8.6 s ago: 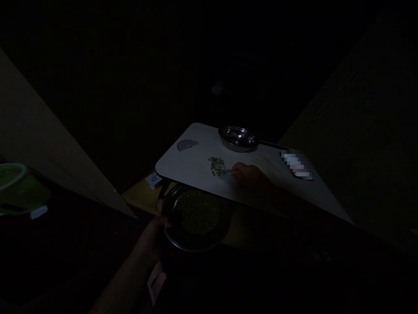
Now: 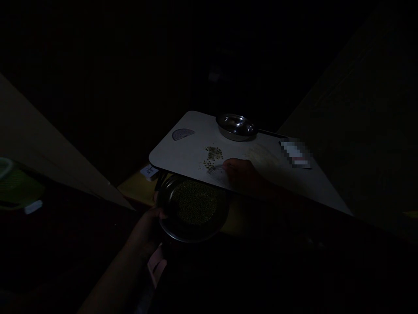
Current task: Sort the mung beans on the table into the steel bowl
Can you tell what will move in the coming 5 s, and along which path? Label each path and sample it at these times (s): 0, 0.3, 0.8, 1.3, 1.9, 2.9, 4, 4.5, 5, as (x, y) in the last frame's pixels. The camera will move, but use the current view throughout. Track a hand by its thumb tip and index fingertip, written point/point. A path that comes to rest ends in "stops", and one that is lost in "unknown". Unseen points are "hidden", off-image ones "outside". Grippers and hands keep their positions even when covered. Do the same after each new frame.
clear plastic protractor: (219, 172) (223, 169) (221, 168) (222, 171) (219, 169) (234, 170) (220, 182) (227, 169) (223, 171)
right hand: (223, 168)/(221, 173) (229, 165)/(227, 171) (225, 163)/(223, 168) (226, 165)/(223, 171) (223, 164)/(220, 169) (240, 166)/(236, 171) (226, 174)/(221, 178) (233, 162)/(230, 168) (230, 164)/(226, 170)

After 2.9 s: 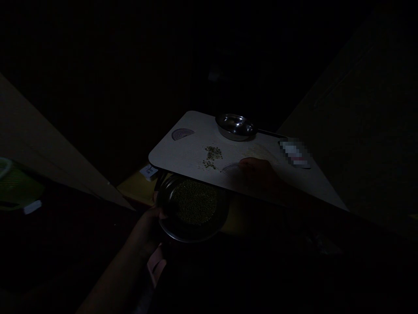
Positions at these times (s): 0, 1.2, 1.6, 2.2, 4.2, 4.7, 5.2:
clear plastic protractor: (233, 170) (219, 181) (226, 168) (223, 171) (208, 167) (229, 161) (219, 165)
right hand: (240, 166)/(235, 171) (226, 174)/(221, 178) (233, 162)/(229, 168) (230, 164)/(226, 170) (210, 160)/(208, 165) (234, 158)/(229, 163) (222, 157)/(218, 160)

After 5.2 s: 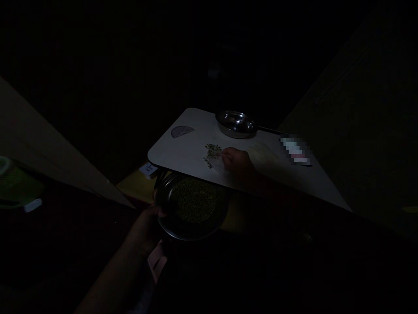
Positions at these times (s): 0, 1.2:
right hand: (222, 155)/(218, 158) (228, 161)/(224, 167)

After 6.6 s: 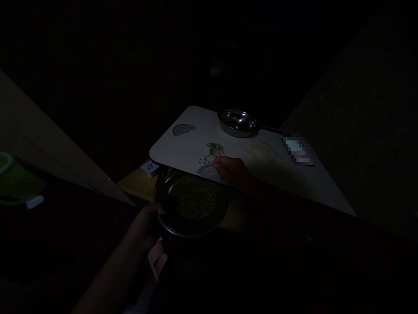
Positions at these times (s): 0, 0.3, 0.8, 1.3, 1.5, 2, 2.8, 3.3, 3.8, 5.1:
clear plastic protractor: (209, 172) (221, 166) (219, 163) (214, 169) (218, 166) (220, 161) (212, 167) (210, 168) (209, 167) (206, 165)
right hand: (215, 164)/(212, 169) (226, 160)/(222, 165) (223, 157)/(219, 161) (220, 161)/(216, 166) (222, 159)/(219, 165) (222, 156)/(218, 161) (216, 159)/(213, 165) (213, 160)/(211, 167) (212, 160)/(208, 165) (210, 158)/(206, 163)

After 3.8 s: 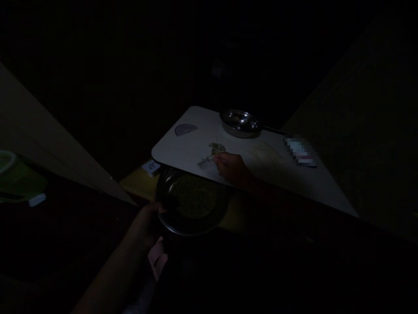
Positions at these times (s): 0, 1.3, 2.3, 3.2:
clear plastic protractor: (210, 167) (207, 165) (219, 163) (208, 161)
right hand: (213, 160)/(210, 164) (211, 158)/(207, 163) (222, 158)/(220, 165) (211, 154)/(208, 159)

